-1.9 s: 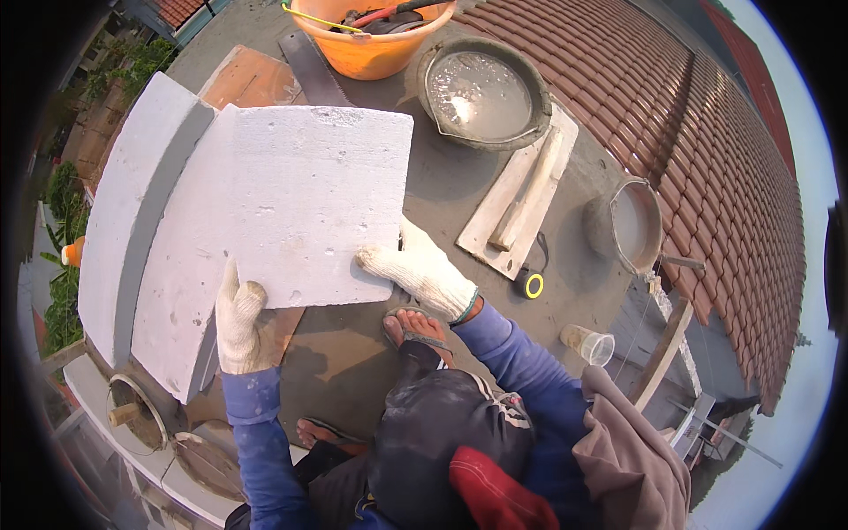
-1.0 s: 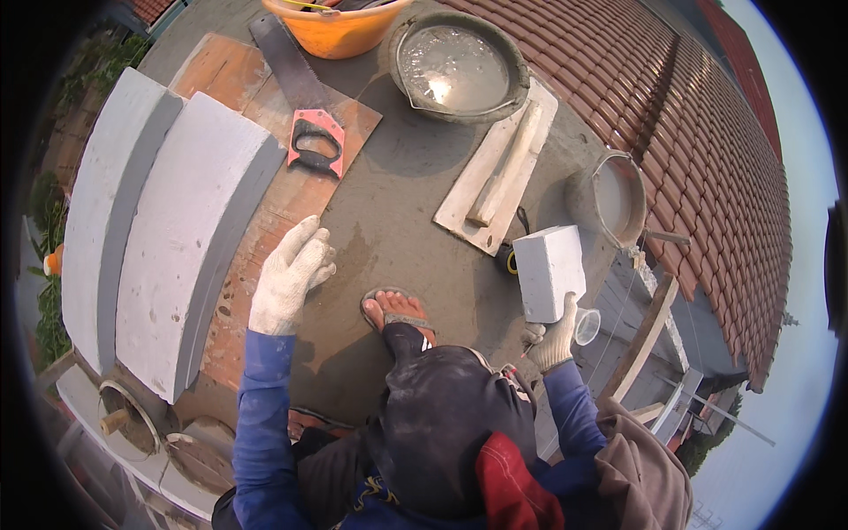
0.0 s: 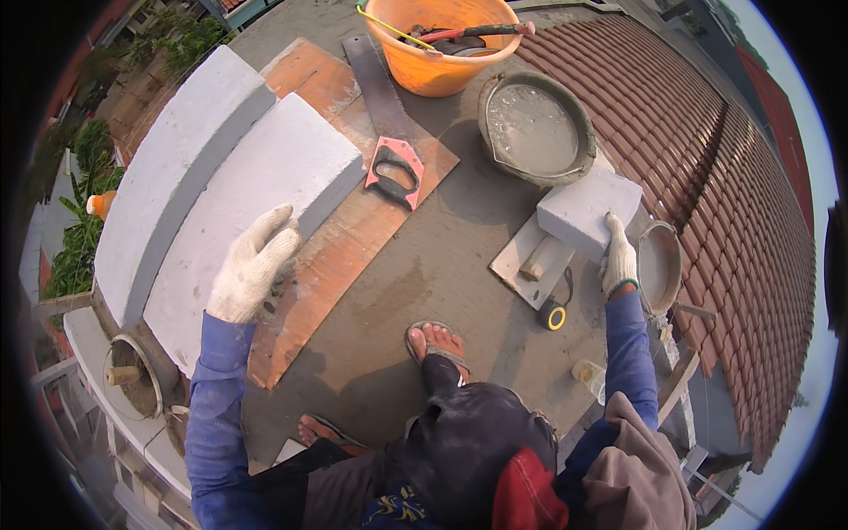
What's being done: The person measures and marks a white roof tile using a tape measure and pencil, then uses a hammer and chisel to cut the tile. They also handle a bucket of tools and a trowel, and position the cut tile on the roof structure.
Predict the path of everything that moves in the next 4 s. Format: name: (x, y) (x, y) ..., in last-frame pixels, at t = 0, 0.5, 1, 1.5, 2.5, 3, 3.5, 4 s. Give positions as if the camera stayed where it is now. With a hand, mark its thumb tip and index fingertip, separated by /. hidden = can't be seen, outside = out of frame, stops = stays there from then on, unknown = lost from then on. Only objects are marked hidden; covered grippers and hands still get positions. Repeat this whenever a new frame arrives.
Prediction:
small square white block: (590, 212) (586, 201) (588, 203) (638, 209) (587, 121) stops
long white block with stains: (245, 212) (245, 212) (245, 212) (245, 212) (245, 212) (245, 212) (239, 236) (247, 234)
left hand: (287, 235)/(284, 212) (248, 311)/(241, 283) (235, 334)/(234, 319) (228, 337)/(230, 323) (240, 344)/(240, 330) (234, 349)/(235, 333) (189, 369)/(221, 377) (184, 344)/(193, 335)
right hand: (611, 212)/(600, 236) (611, 207)/(602, 238) (607, 213)/(597, 229) (670, 243)/(644, 249) (634, 141)/(616, 163) (656, 160)/(632, 165) (501, 202)/(505, 195) (343, 139)/(367, 114)

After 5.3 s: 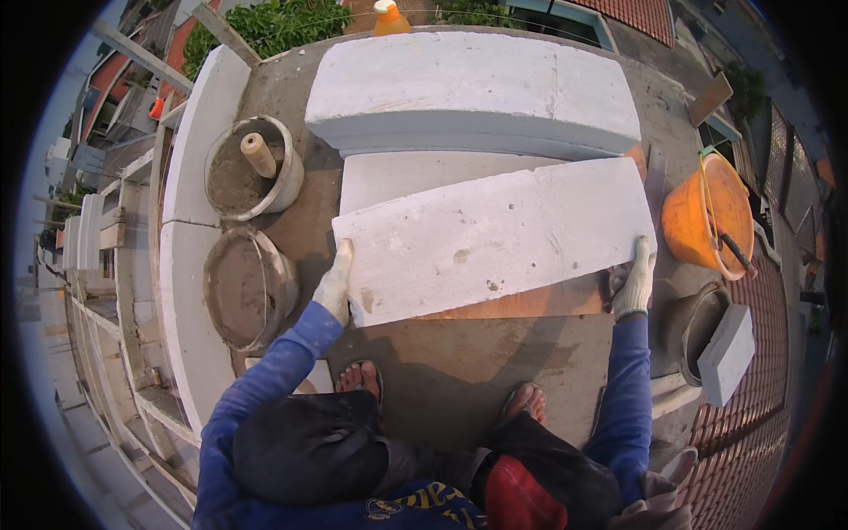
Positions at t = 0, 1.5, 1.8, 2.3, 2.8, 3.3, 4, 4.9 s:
long white block with stains: (497, 238) (406, 197) stops
long white block with crack: (474, 82) (481, 80) (476, 84) (499, 160) (520, 195) (556, 191) (536, 195) (527, 189)
left hand: (346, 242)/(368, 249) (328, 80)/(326, 100) (312, 91)/(320, 104) (377, 246)/(374, 269) (390, 264)/(396, 277) (483, 288)/(480, 303) (486, 339)/(470, 339) (468, 325)/(458, 324)
right hand: (644, 239)/(632, 243) (620, 118)/(645, 124) (609, 116)/(636, 115) (634, 118)/(654, 120) (593, 173)/(596, 181) (613, 156)/(611, 158) (590, 161)/(598, 153) (590, 162)/(600, 158)

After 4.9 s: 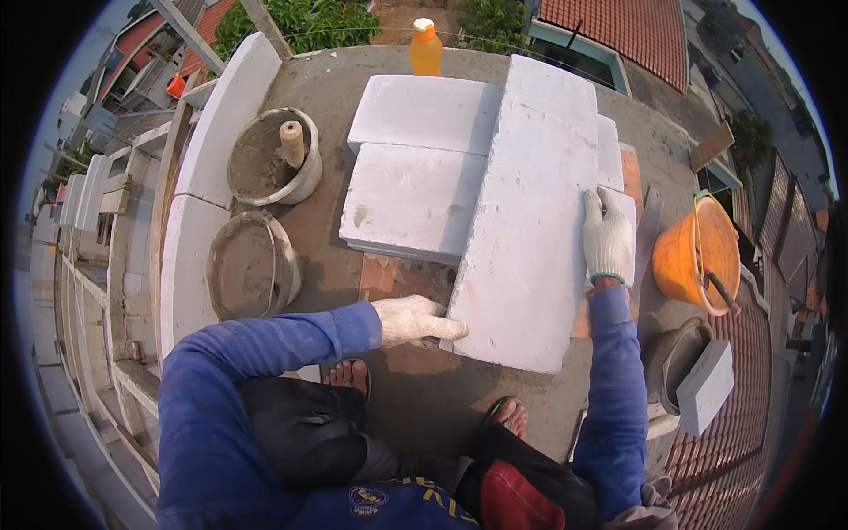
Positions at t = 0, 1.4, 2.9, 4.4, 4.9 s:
long white block with crack: (533, 212) (542, 172) stops
black and yellow tape measure: hidden (583, 472) (607, 253) (612, 116) (605, 103)
left hand: (466, 330)/(454, 332) (434, 265)/(420, 266) (600, 214)/(581, 217) (517, 61)/(506, 64) (520, 60)/(510, 63)
right hand: (592, 194)/(601, 191) (562, 474)/(584, 472) (579, 255)/(600, 228) (612, 107)/(620, 106) (603, 104)/(607, 103)

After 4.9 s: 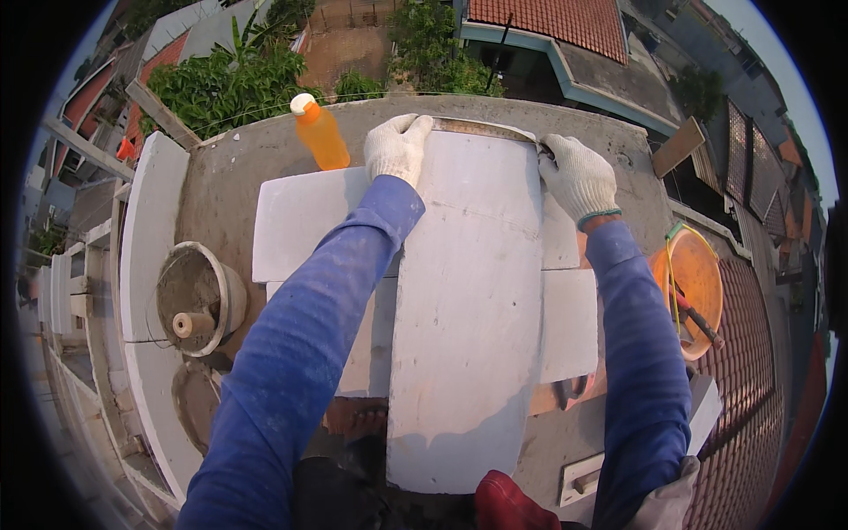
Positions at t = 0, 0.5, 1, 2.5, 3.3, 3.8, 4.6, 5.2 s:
black and yellow tape measure: (547, 156) (542, 138) (546, 154) (531, 164) (555, 158) (558, 149) (591, 416) (570, 466)
short dark pencil: hidden hidden (573, 125) (547, 142) (599, 154) (566, 144) (609, 368) (592, 457)
left hand: (428, 119)/(419, 122) (427, 112)/(421, 113) (428, 111)/(422, 109) (426, 108)/(418, 104) (428, 107)/(422, 106) (433, 107)/(425, 102) (370, 343)/(369, 326) (414, 365)/(413, 343)
right hand: (544, 153)/(549, 147) (538, 135)/(547, 134) (560, 116)/(571, 116) (527, 137)/(521, 133) (587, 150)/(590, 129) (548, 156)/(556, 130) (586, 391)/(577, 362) (572, 462)/(581, 443)

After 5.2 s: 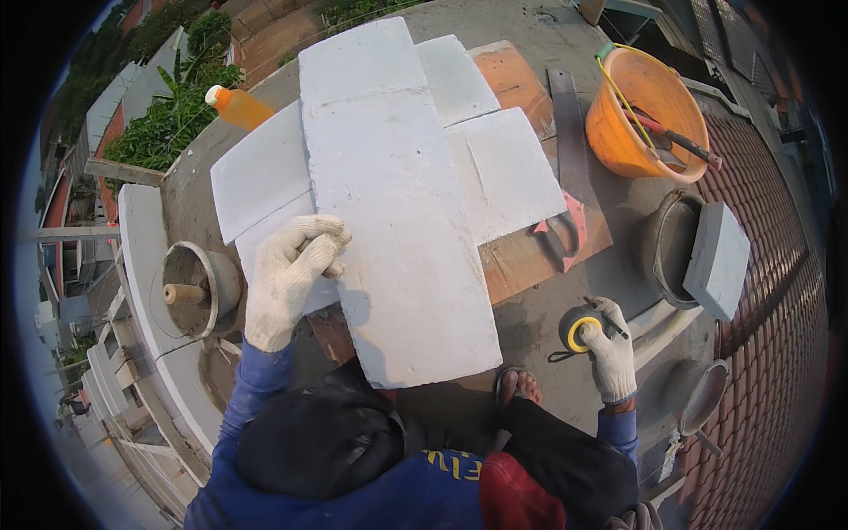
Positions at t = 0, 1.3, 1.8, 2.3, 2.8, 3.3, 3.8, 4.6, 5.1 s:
long white block with crack: (394, 199) (394, 199) (394, 199) (394, 199) (408, 193) (396, 199) (431, 183) (441, 221) (472, 256)
long plain white block: (265, 166) (265, 166) (265, 166) (265, 166) (265, 166) (265, 166) (265, 166) (265, 166) (316, 136)
black and yellow tape measure: (579, 330) (637, 371) stops
left hand: (335, 241)/(339, 227) (323, 263)/(303, 229) (338, 267)/(325, 243) (267, 291)/(260, 280) (249, 222)/(245, 214) (274, 279)/(257, 266) (282, 303)/(256, 292) (259, 235)/(235, 225) (223, 178)/(212, 206)
right hand: (583, 326)/(592, 305) (658, 368)/(661, 369) (580, 278)/(589, 254) (577, 222)/(583, 201) (501, 296)/(502, 288) (474, 316)/(482, 296) (564, 247)/(553, 246) (539, 358)/(541, 326) (583, 376)/(577, 344)

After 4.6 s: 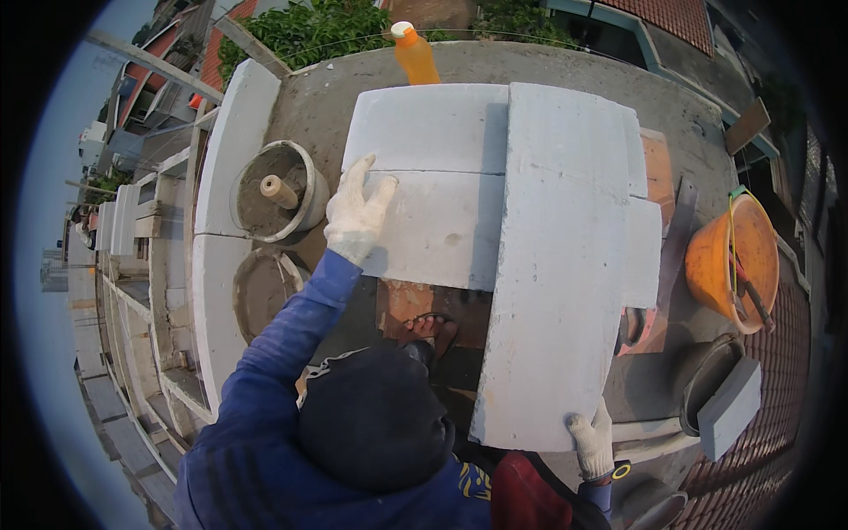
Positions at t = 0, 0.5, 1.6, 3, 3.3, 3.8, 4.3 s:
long white block with crack: (556, 262) (562, 304) (548, 281) (541, 284) (548, 289) (552, 321) (542, 321)
long plain white block: (444, 129) (475, 122) (495, 125) (502, 71) (517, 48) (550, 88) (553, 86)
left hand: (392, 182)/(368, 158) (365, 108)/(337, 126) (380, 78)/(389, 94) outside/(391, 8) outside outside outside
right hand: (571, 416)/(580, 391) (593, 449)/(594, 420) (636, 421)/(632, 400) (628, 411)/(628, 381) (633, 412)/(630, 386) (597, 417)/(598, 403) (589, 417)/(596, 397)

